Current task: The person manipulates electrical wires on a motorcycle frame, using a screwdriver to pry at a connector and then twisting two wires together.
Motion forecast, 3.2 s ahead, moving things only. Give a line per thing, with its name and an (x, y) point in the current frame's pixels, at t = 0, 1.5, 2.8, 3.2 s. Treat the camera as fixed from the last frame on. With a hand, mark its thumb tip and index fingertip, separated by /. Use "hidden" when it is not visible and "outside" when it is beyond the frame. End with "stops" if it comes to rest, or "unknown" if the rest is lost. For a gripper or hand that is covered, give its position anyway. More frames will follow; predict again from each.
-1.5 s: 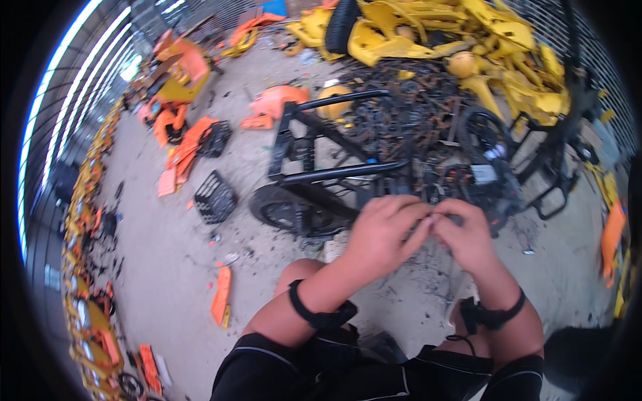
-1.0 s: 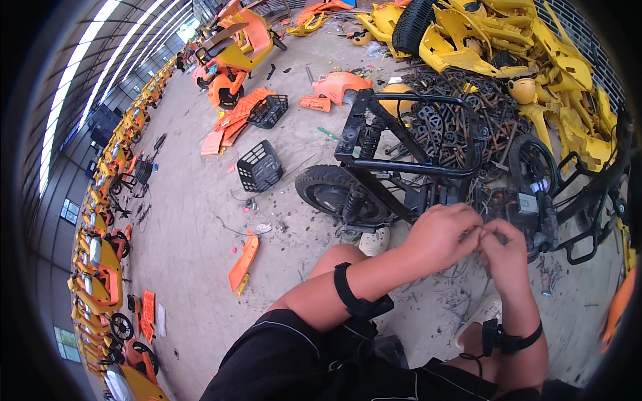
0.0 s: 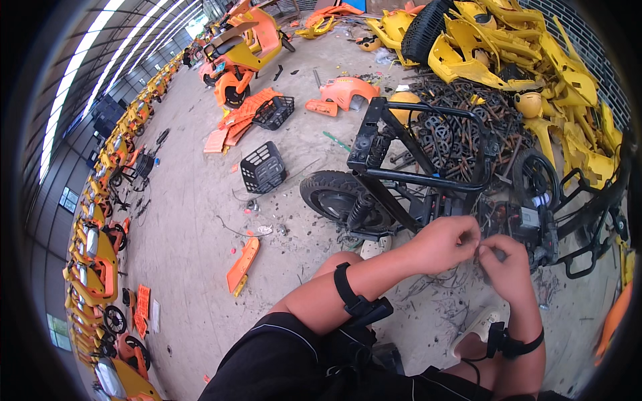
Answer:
thin wires with small black connector: (480, 244) (485, 241) (492, 238) (490, 237)
left hand: (473, 247)/(472, 241) (482, 242)/(481, 241) stops
right hand: (482, 251)/(483, 249) (489, 242)/(488, 245) (496, 237)/(495, 239) (494, 238)/(492, 238)

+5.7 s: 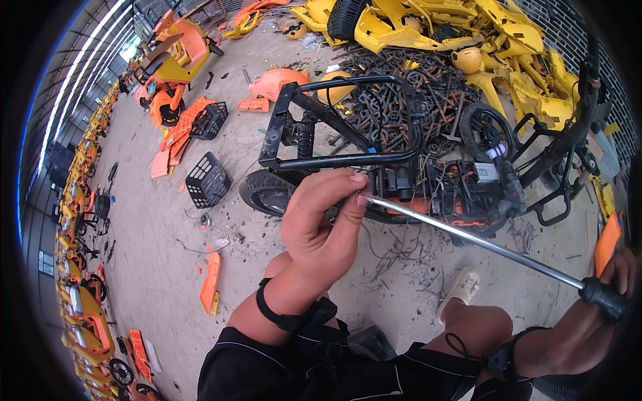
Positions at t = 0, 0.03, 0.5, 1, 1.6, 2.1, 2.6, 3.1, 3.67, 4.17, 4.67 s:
long screwdriver with black handle: hidden hidden hidden (501, 278) (499, 244) (472, 190) (382, 137) (319, 91) (389, 85) (365, 82) (345, 77)
thin wires with small black connector: (361, 193) (362, 193) (363, 193) (354, 179) (352, 171) (364, 162) (369, 160) stops
left hand: (363, 195)/(356, 181) (363, 195)/(356, 181) (365, 195)/(357, 180) (355, 184)/(351, 168) (353, 180)/(349, 161) (368, 170)/(365, 156) (373, 166)/(371, 158) (377, 168)/(369, 153) (375, 169)/(360, 150) (375, 166)/(370, 156) (377, 165)/(371, 156)

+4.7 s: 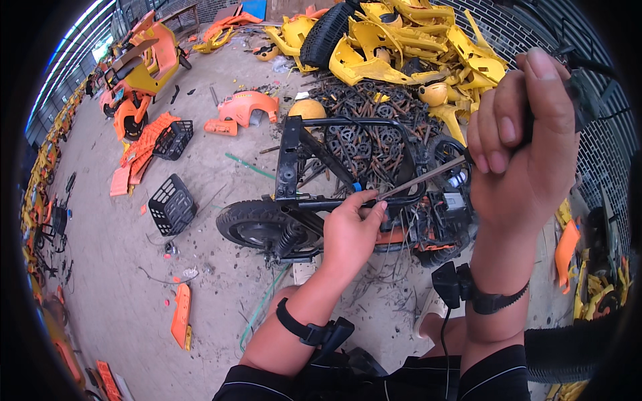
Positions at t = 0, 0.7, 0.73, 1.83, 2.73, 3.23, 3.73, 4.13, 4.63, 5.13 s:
long screwdriver with black handle: (453, 163) (442, 131) (441, 130) (438, 140) (425, 179) (516, 206) (487, 256) (488, 272) (483, 270) (476, 268)
thin wires with small black connector: (378, 199) (374, 198) (375, 199) (380, 198) (376, 198) (378, 204) (436, 261) (446, 265) (443, 262) (439, 261)
left hand: (384, 205)/(375, 196) (378, 205)/(373, 196) (379, 205)/(374, 196) (383, 205)/(377, 196) (384, 204)/(376, 196) (387, 215)/(371, 190) (437, 276)/(427, 255) (443, 277)/(437, 262) (440, 271)/(435, 262) (433, 263)/(432, 264)
right hand: (541, 66)/(510, 54) (491, 18)/(484, 42) (489, 17)/(484, 42) (497, 23)/(488, 47) (520, 56)/(506, 113) (605, 266)/(583, 258) (454, 263)/(472, 235) (450, 273)/(458, 257) (446, 269)/(454, 257) (438, 268)/(448, 257)

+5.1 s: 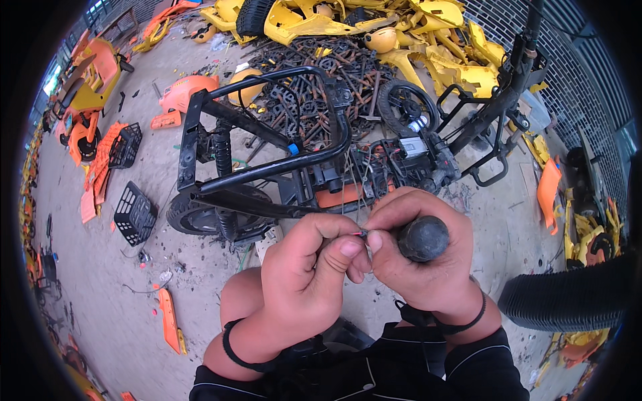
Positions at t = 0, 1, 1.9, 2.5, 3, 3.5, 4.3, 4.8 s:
long screwdriver with black handle: (422, 241) (414, 210) (394, 228) (338, 220) hidden hidden hidden hidden
thin wires with small black connector: (363, 235) (363, 224) (357, 221) (305, 180) (309, 175) (332, 187) (375, 245) (367, 246)
left hand: (354, 240)/(357, 239) (355, 231)/(351, 225) (351, 220)/(355, 222) (304, 180)/(306, 175) (308, 178)/(312, 167) (331, 192)/(333, 184) (380, 262)/(360, 242) (372, 259)/(354, 242)
right hand: (364, 244)/(375, 229) (373, 226)/(375, 221) (365, 219)/(366, 219) (332, 235)/(337, 223) (351, 282)/(351, 269) (354, 261)/(353, 253) (391, 259)/(384, 241) (378, 254)/(372, 245)

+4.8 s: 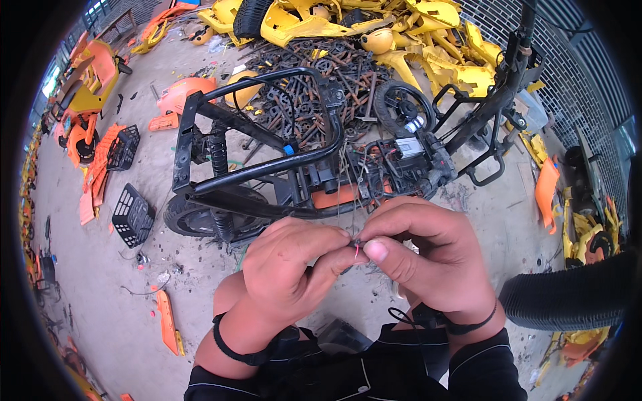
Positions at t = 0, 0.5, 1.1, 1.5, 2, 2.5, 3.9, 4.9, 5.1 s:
thin wires with small black connector: (357, 244) (360, 244) (371, 236) (367, 237) (360, 223) (362, 219) (362, 214) stops
left hand: (364, 258)/(345, 240) (364, 253)/(349, 237) (364, 249)/(360, 229) (356, 244)/(359, 231) (354, 227)/(352, 219) (357, 228)/(354, 213) (355, 222)/(351, 207) stops
right hand: (368, 252)/(362, 242) (368, 258)/(363, 241) (376, 245)/(376, 238) (370, 247)/(375, 237) (366, 237)/(368, 220) (372, 234)/(370, 213) (369, 229)/(370, 215) stops

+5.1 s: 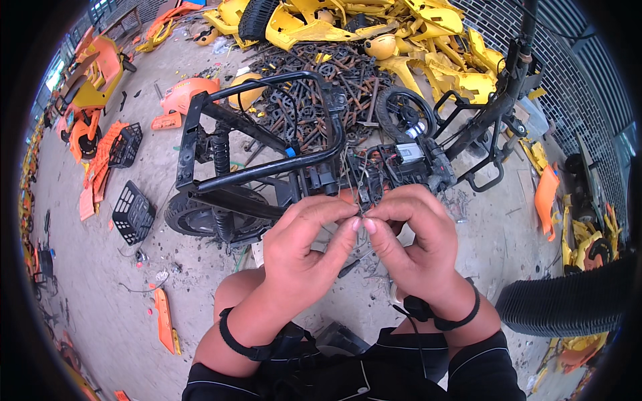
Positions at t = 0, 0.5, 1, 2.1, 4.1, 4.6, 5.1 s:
thin wires with small black connector: (361, 215) (347, 208) (364, 220) (356, 217) (373, 240) (369, 243) (379, 234)
left hand: (356, 225)/(350, 209) (343, 216)/(340, 201) (358, 234)/(355, 218) (348, 230)/(347, 214) (355, 241)/(364, 233) (345, 247)/(362, 236) (359, 241)/(372, 227)
right hand: (365, 227)/(370, 215) (359, 226)/(362, 210) (370, 230)/(372, 213) (362, 224)/(359, 215) (382, 236)/(374, 244) (374, 250)/(366, 249) (383, 236)/(379, 240)

